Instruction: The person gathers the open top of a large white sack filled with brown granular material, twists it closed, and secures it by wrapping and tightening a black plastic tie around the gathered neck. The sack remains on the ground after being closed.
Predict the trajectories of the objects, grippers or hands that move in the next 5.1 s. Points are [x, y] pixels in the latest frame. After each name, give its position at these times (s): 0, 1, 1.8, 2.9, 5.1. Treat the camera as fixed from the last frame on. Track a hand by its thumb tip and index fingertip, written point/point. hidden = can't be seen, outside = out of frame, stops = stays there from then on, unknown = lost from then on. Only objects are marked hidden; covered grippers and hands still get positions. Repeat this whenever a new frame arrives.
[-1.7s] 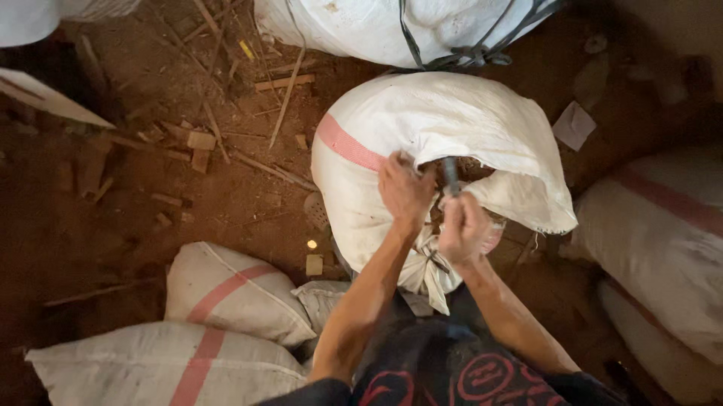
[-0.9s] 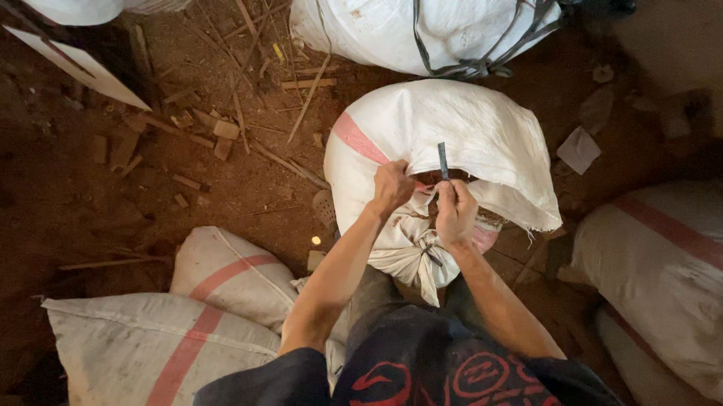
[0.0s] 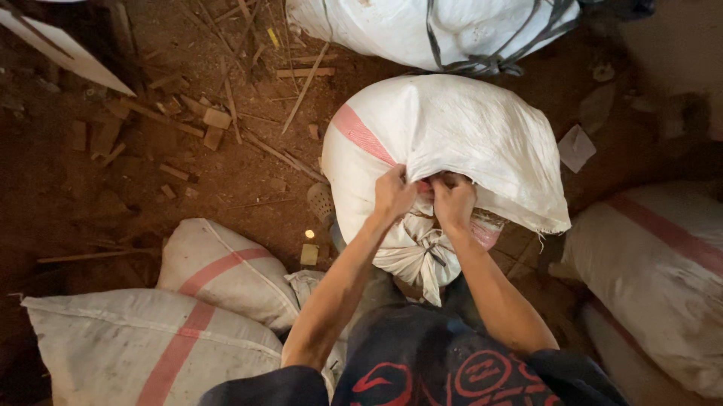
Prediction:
white woven sack with red stripe: [432, 171] [438, 165] [457, 176] [431, 180] [451, 221]
black plastic tie: hidden hidden [420, 179] [453, 158] [486, 237]
left hand: [420, 182]/[414, 174] [427, 202]/[426, 192] [410, 182]/[400, 175] [437, 195]/[413, 155] [390, 123]/[379, 111]
right hand: [437, 177]/[440, 178] [434, 176]/[420, 174] [478, 155]/[474, 164] [460, 170]/[456, 181] [499, 238]/[493, 250]

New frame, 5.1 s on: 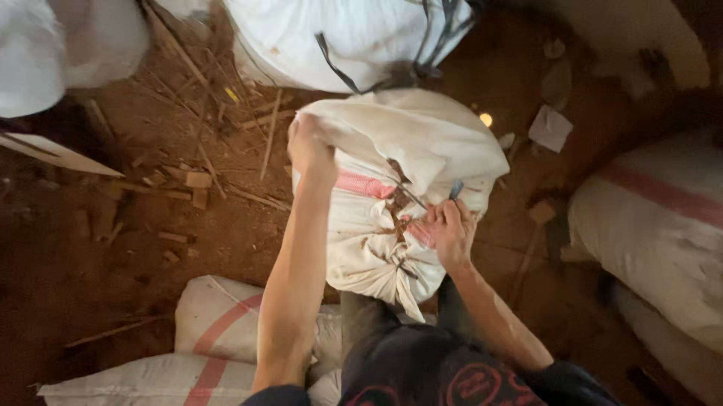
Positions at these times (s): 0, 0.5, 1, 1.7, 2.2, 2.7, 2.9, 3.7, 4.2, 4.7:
white woven sack with red stripe: [395, 194] [396, 181] [396, 186] [399, 193] [382, 172] [358, 177] [365, 174] [375, 133] [384, 147] [377, 147]
black plastic tie: [435, 203] [446, 197] [430, 199] [434, 101] [431, 110] [371, 108] [350, 108] [319, 74] [321, 101] [362, 111]
left hand: [313, 115]/[306, 109] [423, 114]/[390, 104] [324, 111]/[353, 101] [424, 208]/[424, 217] [409, 198]/[380, 159] [434, 180]/[432, 162] [447, 143]/[443, 146] [403, 146]/[415, 92] [378, 44]/[379, 73] [368, 38]/[369, 60]
right hand: [449, 201]/[445, 215] [439, 208]/[435, 219] [447, 199]/[443, 216] [433, 100]/[440, 114] [440, 79]/[446, 93] [387, 99]/[388, 108] [349, 113]/[352, 120] [326, 85]/[326, 89] [346, 112]/[344, 104] [365, 121]/[364, 127]

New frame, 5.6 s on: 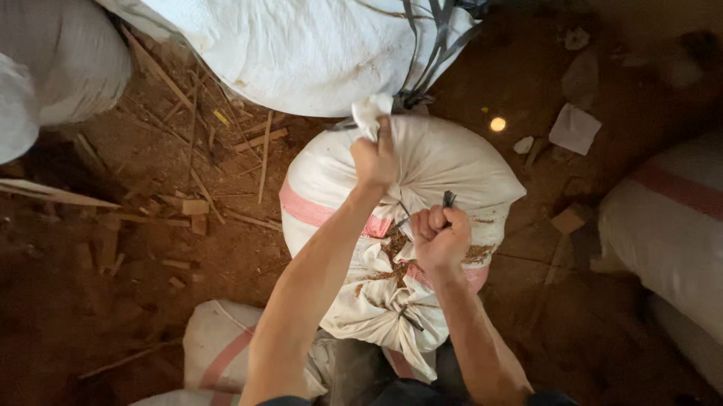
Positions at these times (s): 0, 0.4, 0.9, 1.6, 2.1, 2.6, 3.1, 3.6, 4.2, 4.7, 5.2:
white woven sack with red stripe: [398, 223] [400, 210] [400, 233] [416, 209] [427, 222] [423, 221] [428, 216] [430, 208] [429, 211] [430, 211] [423, 206]
black plastic tie: [435, 205] [465, 202] [383, 139] [359, 176] [373, 218] [438, 223] [433, 201] [440, 208] [437, 194] [438, 191] [430, 187]
left hand: [380, 121]/[384, 148] [375, 123]/[382, 158] [448, 244]/[448, 227] [386, 269]/[370, 246] [393, 175]/[400, 170] [428, 210]/[400, 187] [425, 195]/[420, 175] [424, 185]/[419, 167] [425, 188]/[421, 166] [428, 187]/[422, 165] [421, 182]/[413, 163]
right hand: [447, 208]/[449, 230] [463, 208]/[465, 228] [389, 148]/[390, 159] [364, 183]/[367, 190] [388, 219]/[389, 220] [440, 224]/[429, 216] [436, 205]/[437, 203] [436, 206]/[432, 207] [431, 197]/[434, 201] [430, 197]/[433, 197] [422, 192]/[424, 191]

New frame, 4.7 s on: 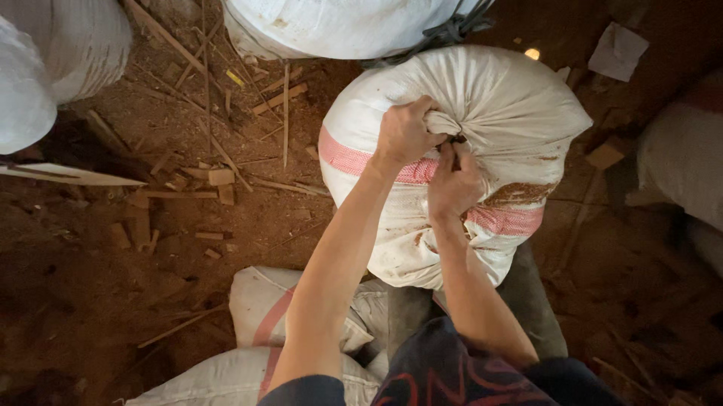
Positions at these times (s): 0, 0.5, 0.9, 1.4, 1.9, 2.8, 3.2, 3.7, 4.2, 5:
white woven sack with red stripe: [447, 161] [440, 156] [439, 164] [443, 169] [441, 169] [438, 171] [438, 173] [443, 169] stops
black plastic tie: [455, 139] [446, 135] [439, 141] [444, 153] [443, 147] [429, 161] [428, 166] [450, 145] [451, 144] [454, 159]
left hand: [445, 135]/[437, 110] [436, 130]/[427, 109] [431, 133]/[420, 117] [436, 147]/[422, 122] [435, 139]/[422, 118] [433, 142]/[417, 115] [434, 146]/[413, 117] [440, 143]/[415, 117] [439, 144]/[417, 120] [434, 154]/[448, 147]
right hand: [447, 146]/[450, 145] [438, 141]/[439, 140] [434, 141]/[436, 140] [437, 156]/[441, 151] [441, 153]/[439, 145] [445, 160]/[445, 158] [429, 172]/[431, 160] [453, 145]/[457, 146] [446, 153]/[444, 148] [445, 166]/[442, 156]

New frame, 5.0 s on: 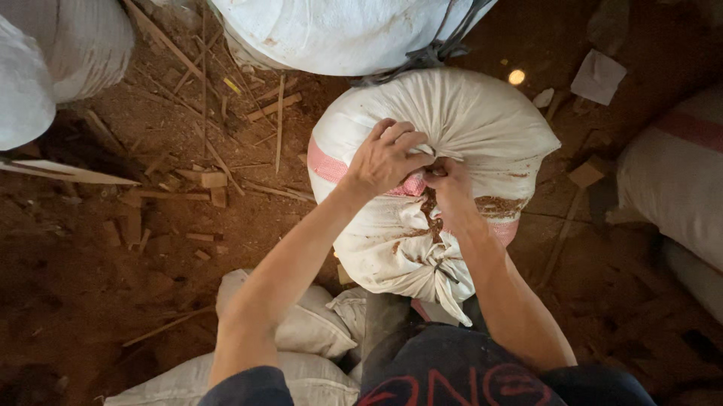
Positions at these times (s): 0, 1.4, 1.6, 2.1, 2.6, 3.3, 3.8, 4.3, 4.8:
white woven sack with red stripe: [426, 180] [424, 177] [422, 166] [423, 156] [419, 160] [422, 163] [422, 180] [422, 161] [419, 163]
black plastic tie: [436, 169] [451, 164] [451, 162] [452, 142] [437, 144] [439, 148] [439, 151] [434, 123] [435, 121]
left hand: [415, 163]/[429, 158] [432, 161]/[429, 143] [435, 163]/[429, 137] [439, 157]/[431, 133] [430, 156]/[419, 136] [431, 161]/[417, 145] [431, 160]/[416, 143] [416, 125]/[408, 108] [422, 131]/[426, 108]
right hand: [428, 175]/[424, 166] [447, 166]/[444, 163] [452, 162]/[449, 158] [466, 123]/[472, 134] [446, 127]/[450, 143] [449, 129]/[456, 139] [443, 111]/[450, 124] [448, 125]/[452, 129] [449, 123]/[440, 121]

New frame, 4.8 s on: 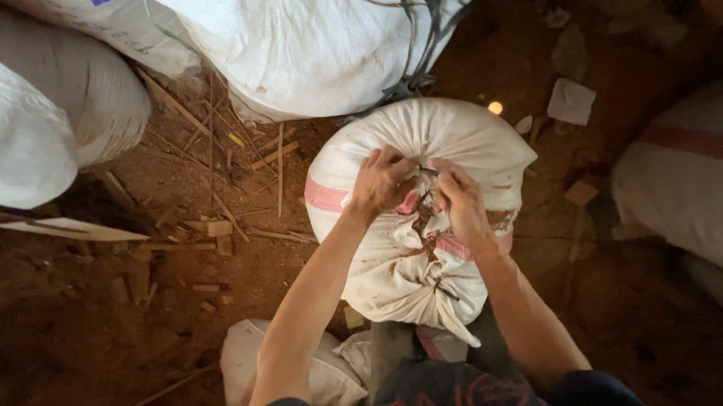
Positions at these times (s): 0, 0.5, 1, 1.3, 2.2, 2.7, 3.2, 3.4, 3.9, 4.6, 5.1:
black plastic tie: [428, 171] [427, 184] [433, 198] [430, 200] [422, 199] [426, 181] [420, 187] [428, 186] [426, 190] [426, 183] [419, 176]
left hand: [417, 180]/[419, 159] [426, 201]/[423, 185] [426, 197]/[429, 176] [424, 196]/[428, 176] [403, 167]/[406, 163] [419, 190]/[411, 187] [412, 189]/[417, 193] [414, 182]/[421, 181] [398, 182]/[405, 181] [412, 187]/[415, 180] [418, 191]/[417, 180]
right hand: [441, 173]/[433, 171] [441, 179]/[445, 194] [455, 173]/[464, 187] [447, 185]/[457, 198] [439, 188]/[442, 181] [431, 186]/[433, 180] [422, 194]/[422, 190] [422, 186]/[425, 188] [422, 195]/[421, 186] [427, 188]/[433, 183] [430, 184]/[425, 175]

